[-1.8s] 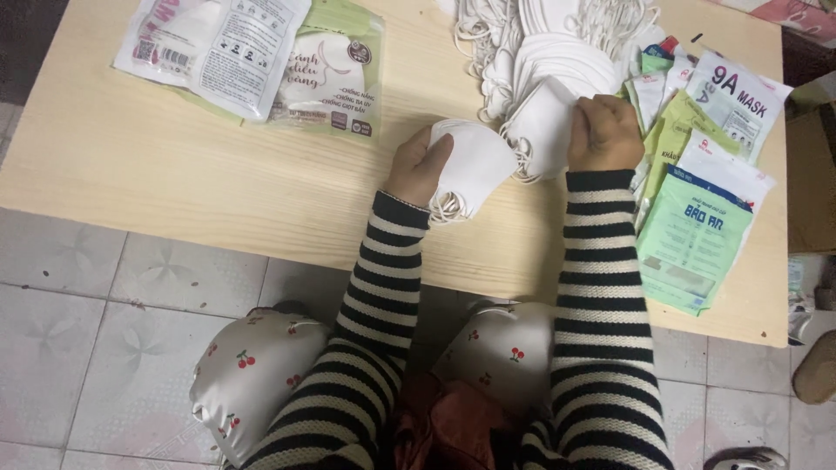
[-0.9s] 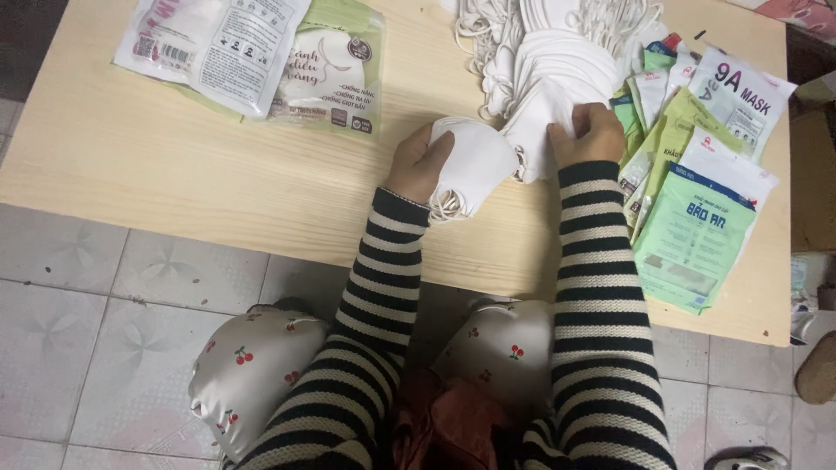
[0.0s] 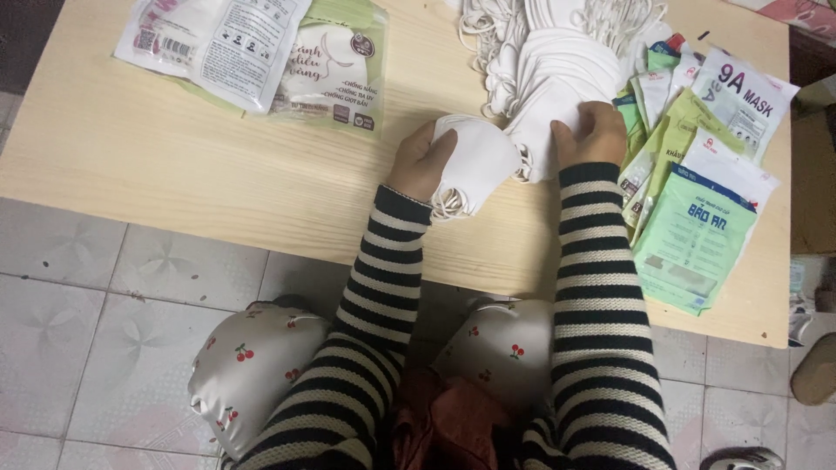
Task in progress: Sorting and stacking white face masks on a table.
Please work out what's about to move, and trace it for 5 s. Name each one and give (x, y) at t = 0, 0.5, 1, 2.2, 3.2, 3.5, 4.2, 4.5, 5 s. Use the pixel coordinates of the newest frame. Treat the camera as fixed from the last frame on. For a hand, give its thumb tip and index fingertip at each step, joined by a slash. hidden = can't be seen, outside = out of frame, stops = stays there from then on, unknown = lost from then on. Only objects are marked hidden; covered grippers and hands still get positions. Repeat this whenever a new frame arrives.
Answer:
white face mask: (542, 125) (545, 127) (491, 168) (480, 164) hidden hidden hidden hidden hidden
white face mask: hidden hidden (565, 111) (552, 124) (486, 168) (483, 171) (479, 172) (475, 175) (474, 179)
right hand: (560, 123)/(584, 108) (580, 115)/(589, 115) (491, 146)/(508, 131) (544, 133)/(594, 100) (497, 136)/(505, 128) (493, 139)/(503, 130) (486, 139)/(497, 119) (471, 158)/(486, 121) (465, 163)/(471, 127)

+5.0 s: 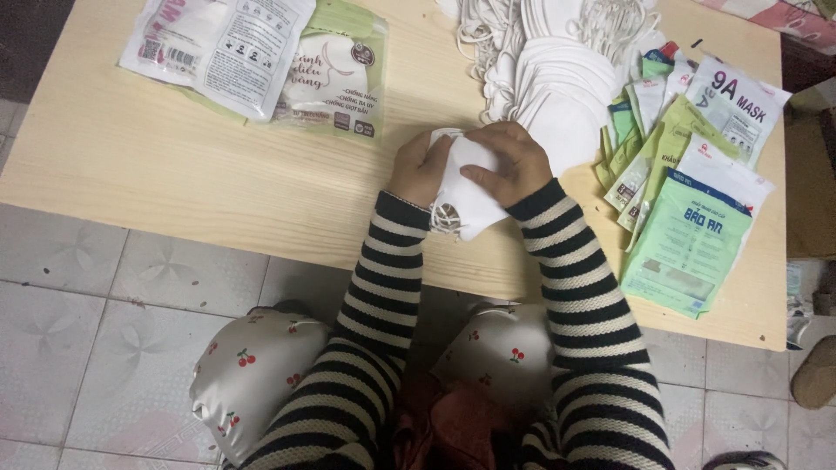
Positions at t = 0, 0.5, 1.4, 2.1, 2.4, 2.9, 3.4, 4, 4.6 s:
white face mask: hidden hidden (563, 119) (550, 124) (549, 124) (543, 136) (480, 184) stops
white face mask: hidden hidden hidden hidden hidden hidden (564, 115) (550, 121) (550, 124)
left hand: (445, 133)/(454, 141) (437, 132)/(443, 136) (470, 156)/(465, 136) (462, 154)/(474, 145) (464, 158)/(477, 151) (458, 153)/(472, 146) (466, 145)/(473, 147) (462, 140)/(470, 138) (459, 143)/(467, 147)
right hand: (462, 169)/(467, 133) (484, 149)/(494, 137) (475, 152)/(486, 151) (535, 146)/(586, 108) (535, 148)/(586, 107) (577, 119)/(576, 122) (481, 155)/(493, 139) (541, 143)/(589, 102) (548, 141)/(574, 119)

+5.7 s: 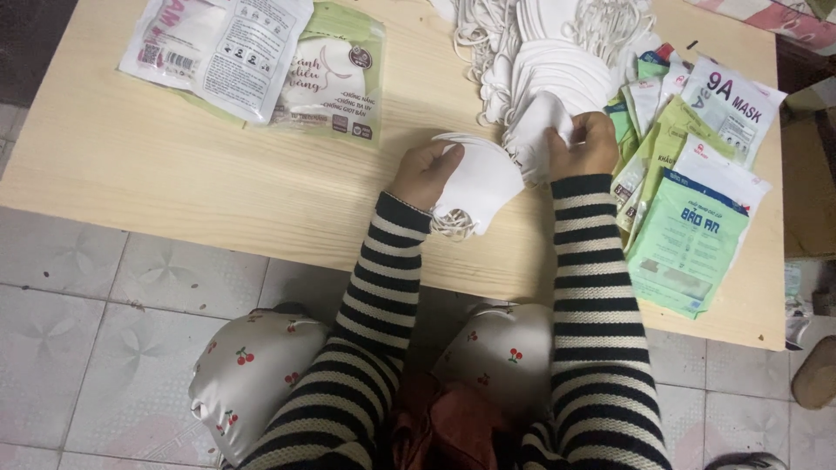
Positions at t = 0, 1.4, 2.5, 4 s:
white face mask: (539, 131) (483, 182) (490, 183) hidden
white face mask: hidden (562, 117) (548, 127) (498, 170)
left hand: (455, 148)/(459, 150) (444, 129)/(465, 145) (459, 144)/(465, 159) (447, 129)/(463, 134)
right hand: (554, 133)/(574, 130) (491, 147)/(497, 153) (547, 152)/(587, 116) (509, 141)/(518, 132)

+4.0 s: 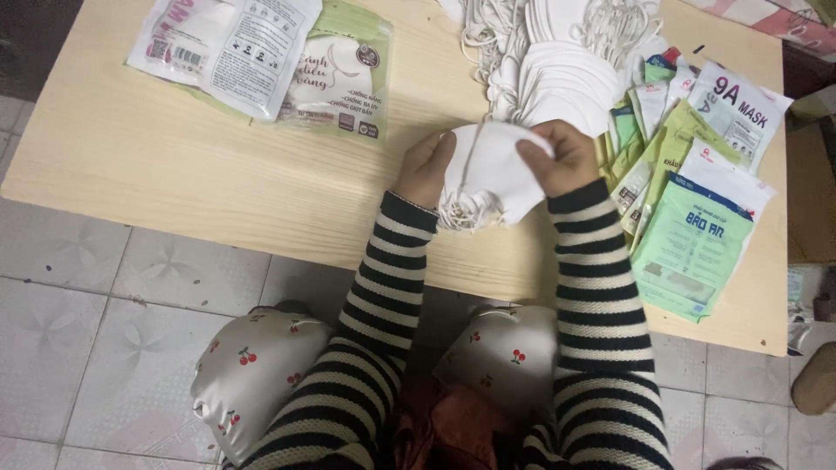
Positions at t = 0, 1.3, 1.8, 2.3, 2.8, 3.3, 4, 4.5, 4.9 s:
white face mask: (503, 171) (478, 175) (473, 178) hidden hidden hidden hidden hidden hidden
white face mask: (567, 110) (551, 126) (543, 136) (488, 175) (488, 174) (486, 175) hidden hidden hidden
white face mask: hidden hidden hidden (562, 113) (552, 124) (551, 129) (497, 170) (487, 178) (485, 180)
left hand: (453, 129)/(468, 134) (459, 133)/(470, 142) (460, 132)/(464, 148) (463, 145)/(471, 133) (457, 145)/(465, 129) (460, 147)/(462, 127) (454, 139)/(466, 129) (448, 140)/(467, 146) (450, 136)/(461, 151)
right hand: (514, 143)/(524, 134) (548, 152)/(587, 117) (571, 111)/(577, 115) (501, 148)/(509, 144) (543, 154)/(587, 115) (588, 120)/(593, 123) (524, 135)/(528, 130) (508, 144)/(516, 137) (500, 145)/(511, 136)

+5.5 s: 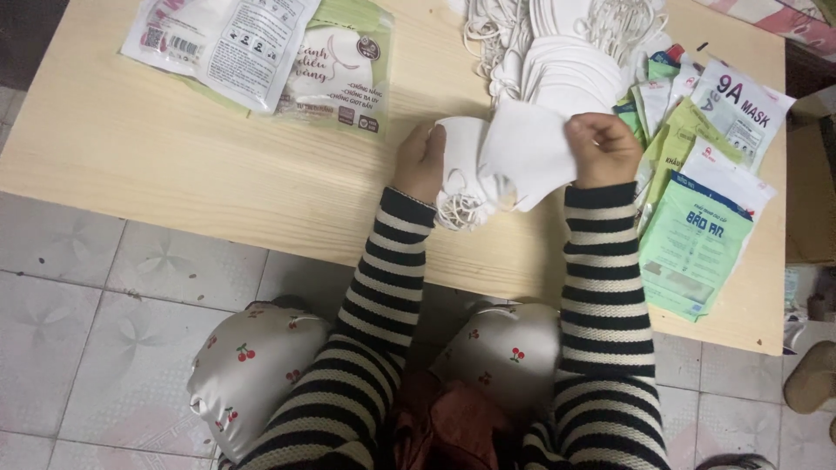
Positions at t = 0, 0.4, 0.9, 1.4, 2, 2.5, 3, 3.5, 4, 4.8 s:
stack of white face masks: (462, 167) (478, 176) (428, 133) (439, 135) (483, 170) (483, 169) (480, 168) (467, 167) (487, 174) (481, 171)
white face mask: (526, 153) (488, 174) hidden hidden hidden hidden hidden hidden hidden hidden
white face mask: hidden hidden hidden hidden (550, 119) (552, 120) (568, 121) (498, 174) (495, 174) (486, 171)
left hand: (437, 123)/(445, 134) (469, 145)/(467, 127) (403, 115)/(421, 97) (409, 110)/(424, 95) (459, 139)/(460, 119) (461, 140)/(463, 121) (458, 137)/(462, 120) (458, 136)/(465, 120) (464, 143)/(469, 124) (462, 145)/(466, 124)
right hand: (567, 117)/(579, 111) (511, 128)/(518, 128) (444, 184)/(470, 132) (459, 191)/(473, 147) (551, 136)/(581, 105) (551, 137)/(589, 96) (604, 114)/(612, 111) (507, 152)/(518, 148) (547, 122)/(564, 113) (585, 119)/(596, 116)

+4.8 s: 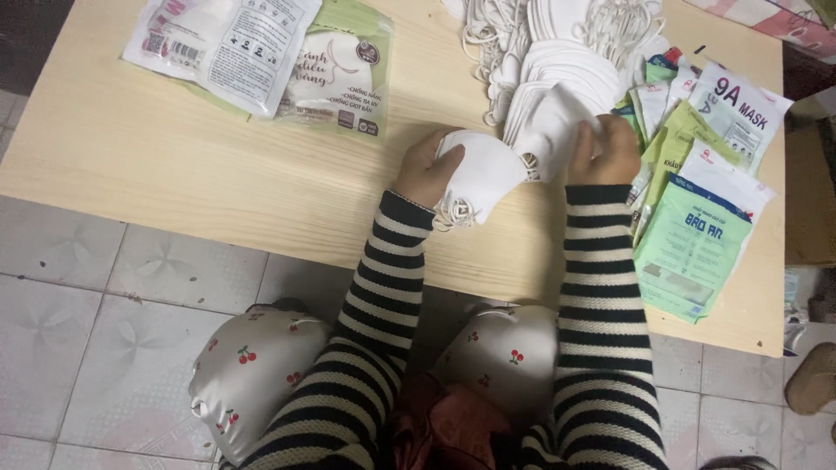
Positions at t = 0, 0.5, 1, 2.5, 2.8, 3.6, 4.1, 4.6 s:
stack of white face masks: (479, 175) (460, 169) (477, 174) (462, 172) (476, 176) (491, 177) (485, 177) (479, 178)
white face mask: (551, 129) (505, 168) (488, 174) hidden hidden hidden hidden hidden
white face mask: hidden (562, 113) (562, 113) (502, 168) (489, 176) (499, 176) (491, 175) hidden
white face mask: hidden hidden hidden (561, 113) (561, 113) (556, 123) (571, 105) (499, 175)
left hand: (461, 148)/(464, 128) (453, 134)/(459, 117) (462, 144)/(465, 126) (454, 133)/(460, 118) (463, 146)/(462, 125) (461, 155)/(479, 144) (463, 155)/(476, 144) (478, 142)/(483, 143)
right hand: (584, 123)/(594, 119) (522, 144)/(526, 143) (511, 138)/(514, 138) (518, 149)/(526, 147) (503, 153)/(510, 152) (551, 147)/(602, 113) (611, 115)/(616, 112) (523, 154)/(528, 154)

